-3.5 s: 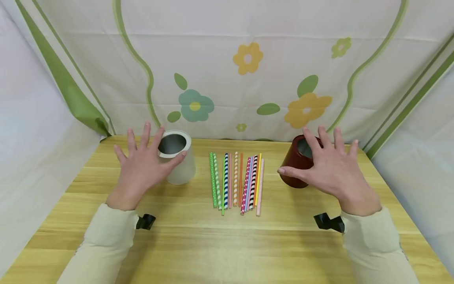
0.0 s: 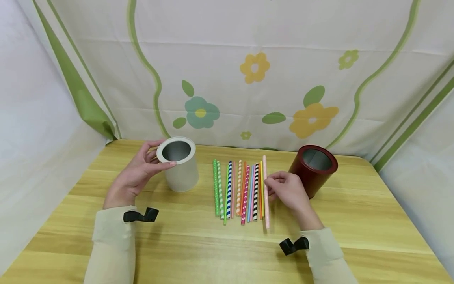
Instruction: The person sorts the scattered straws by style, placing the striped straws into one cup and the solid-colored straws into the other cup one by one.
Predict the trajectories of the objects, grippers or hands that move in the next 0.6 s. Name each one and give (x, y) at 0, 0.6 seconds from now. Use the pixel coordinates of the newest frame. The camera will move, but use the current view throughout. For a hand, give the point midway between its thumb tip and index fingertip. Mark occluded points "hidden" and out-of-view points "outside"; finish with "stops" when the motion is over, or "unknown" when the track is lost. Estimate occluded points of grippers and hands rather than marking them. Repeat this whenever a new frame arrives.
pale pink patterned straw: (266, 192) (263, 167)
right hand: (267, 180) (268, 157)

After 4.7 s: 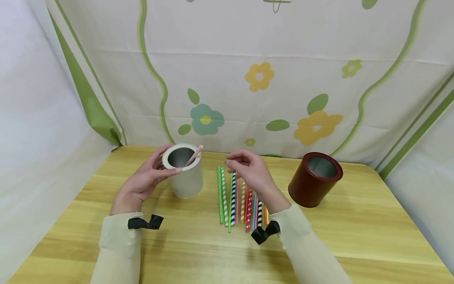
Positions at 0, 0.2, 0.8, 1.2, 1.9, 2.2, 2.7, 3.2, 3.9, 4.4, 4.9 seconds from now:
black and white striped straw: (260, 208) (260, 208) (260, 208) (260, 208) (260, 208) (260, 198) (260, 198) (262, 196) (268, 182) (270, 176) (275, 164)
right hand: (226, 160) (241, 165) (261, 180) (263, 187) (261, 191) (260, 191) (259, 192) (261, 189) (268, 174) (270, 168) (276, 159)

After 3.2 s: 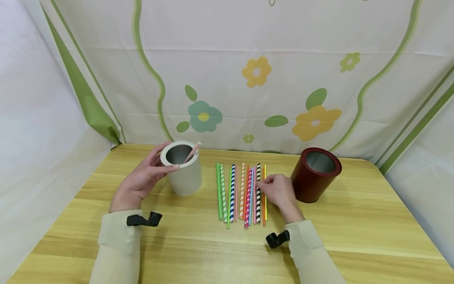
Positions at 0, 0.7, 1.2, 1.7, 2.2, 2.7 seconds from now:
black and white striped straw: (258, 192) (264, 178) (266, 172) (270, 159) (269, 149) (252, 143)
right hand: (260, 186) (266, 171) (269, 164) (274, 155) (274, 146) (259, 138)

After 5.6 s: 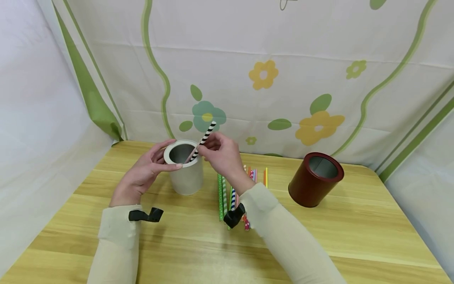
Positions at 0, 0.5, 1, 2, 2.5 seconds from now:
right hand: (198, 146) (198, 146) (199, 147) (220, 160) (239, 168)

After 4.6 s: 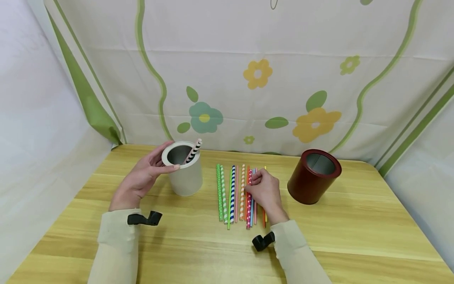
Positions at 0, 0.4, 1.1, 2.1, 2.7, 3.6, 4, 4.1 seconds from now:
hot pink straw with white dots: (249, 200) (249, 199) (248, 198) (250, 191) (256, 171) (253, 155) (243, 142) (239, 141)
right hand: (249, 185) (248, 186) (249, 185) (253, 174) (263, 160) (263, 145) (254, 134) (250, 133)

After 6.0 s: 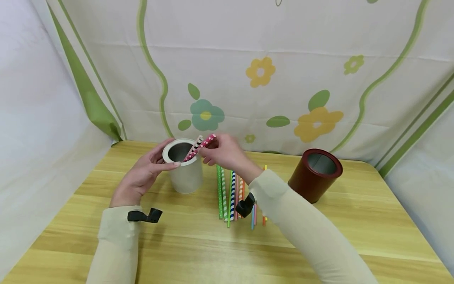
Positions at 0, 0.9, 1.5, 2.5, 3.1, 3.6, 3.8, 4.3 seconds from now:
right hand: (198, 151) (197, 153) (209, 156) (235, 169) (240, 173) stops

